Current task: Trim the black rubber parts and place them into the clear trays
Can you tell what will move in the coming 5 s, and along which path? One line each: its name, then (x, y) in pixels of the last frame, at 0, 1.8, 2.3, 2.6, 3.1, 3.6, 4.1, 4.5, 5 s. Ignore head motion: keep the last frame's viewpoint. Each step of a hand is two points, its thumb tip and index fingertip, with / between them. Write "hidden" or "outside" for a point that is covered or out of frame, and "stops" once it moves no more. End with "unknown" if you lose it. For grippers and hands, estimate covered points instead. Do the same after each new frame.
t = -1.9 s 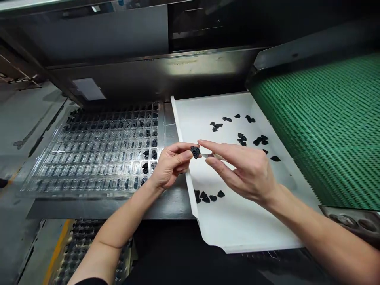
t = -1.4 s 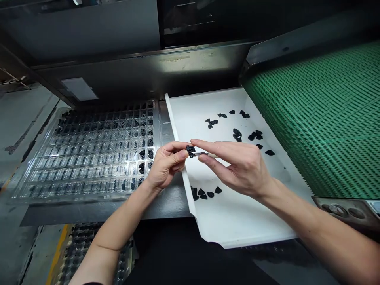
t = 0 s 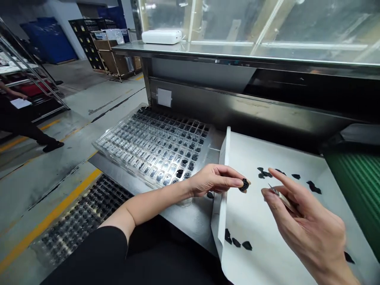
metal utility knife: (284, 200) hidden hidden hidden (268, 201) (265, 200) (268, 199) (272, 195) (273, 198)
black rubber part: (244, 185) hidden (249, 191) (247, 194) (246, 191) stops
left hand: (248, 184)/(243, 182) (271, 200)/(272, 159) (259, 211)/(262, 186) (257, 214)/(248, 192) (252, 199)/(241, 188) (250, 190)/(248, 183) (248, 192)/(252, 186) (250, 195)/(253, 189) (249, 194)/(250, 184)

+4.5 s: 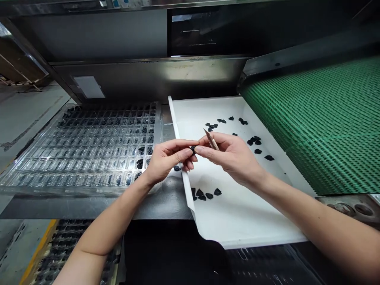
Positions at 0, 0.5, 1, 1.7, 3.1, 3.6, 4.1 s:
metal utility knife: (212, 141) (212, 143) (202, 142) (208, 151) (204, 148) (210, 137) (214, 142)
black rubber part: (193, 150) (191, 147) (185, 143) (187, 146) (183, 150) (186, 150) hidden
left hand: (196, 152)/(199, 144) (195, 151)/(195, 141) (189, 144)/(189, 137) (188, 144)/(186, 143) (187, 148)/(183, 144) (193, 152)/(188, 144) (119, 121)/(117, 122)
right hand: (192, 148)/(201, 152) (192, 149)/(201, 158) (201, 141)/(202, 152) (195, 150)/(187, 139) (187, 159)/(190, 135) (207, 138)/(197, 126) (206, 145)/(200, 132)

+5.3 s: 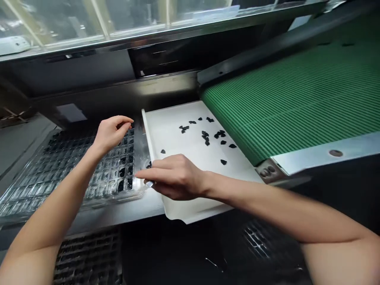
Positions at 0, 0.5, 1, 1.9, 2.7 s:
metal utility knife: (149, 184) (154, 185) (165, 166) (159, 165) (160, 173)
left hand: (129, 123)/(133, 122) (189, 127)/(190, 118) (221, 134)/(222, 127) unknown
right hand: (153, 178)/(138, 174) (157, 178)/(137, 173) (166, 164)/(146, 158) (169, 156)/(144, 156) (169, 165)/(143, 161)

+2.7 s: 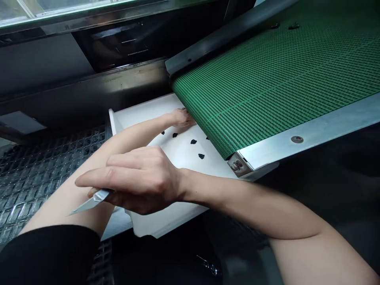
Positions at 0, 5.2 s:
metal utility knife: (96, 199) (140, 127)
right hand: (101, 190)/(79, 184) (118, 131)/(122, 138)

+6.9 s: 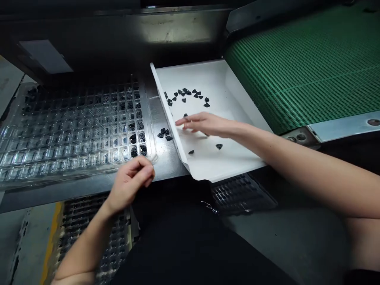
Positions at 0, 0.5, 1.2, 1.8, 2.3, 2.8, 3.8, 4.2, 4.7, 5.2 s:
metal utility knife: (191, 121) (196, 123) (204, 126) hidden hidden hidden (209, 105) (206, 102) (207, 113) (201, 116)
left hand: (153, 164)/(150, 176) (174, 183)/(171, 189) (177, 177)/(174, 183) (176, 173)/(173, 180) (176, 172)/(172, 178) (175, 174)/(172, 180) (173, 173)/(171, 179) (173, 171)/(170, 178) (173, 170)/(170, 176) (170, 164)/(166, 171)

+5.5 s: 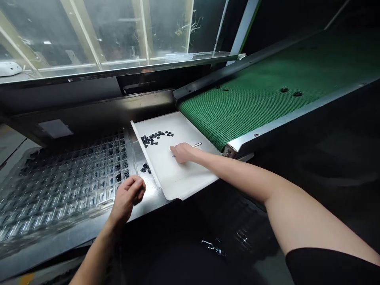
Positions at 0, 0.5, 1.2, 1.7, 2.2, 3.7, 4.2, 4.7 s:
metal utility knife: (191, 147) (182, 149) (172, 157) (171, 151) (173, 144) (171, 147) stops
handful of black rubber parts: (138, 192) (124, 176) (148, 156) (144, 149) hidden (142, 155) (144, 156) (141, 154)
left hand: (144, 176)/(143, 186) (123, 164)/(127, 169) (164, 149)/(160, 143) (155, 142)/(153, 146) (158, 145)/(160, 147) (154, 147)/(154, 147) (159, 151)/(158, 145) (153, 148)/(154, 146)
right hand: (174, 157)/(175, 152) (172, 155)/(175, 151) (156, 152)/(160, 150) (154, 146)/(158, 148) (158, 134)/(164, 138) (157, 146)/(154, 142) (156, 147)/(156, 143) (160, 145)/(157, 142)

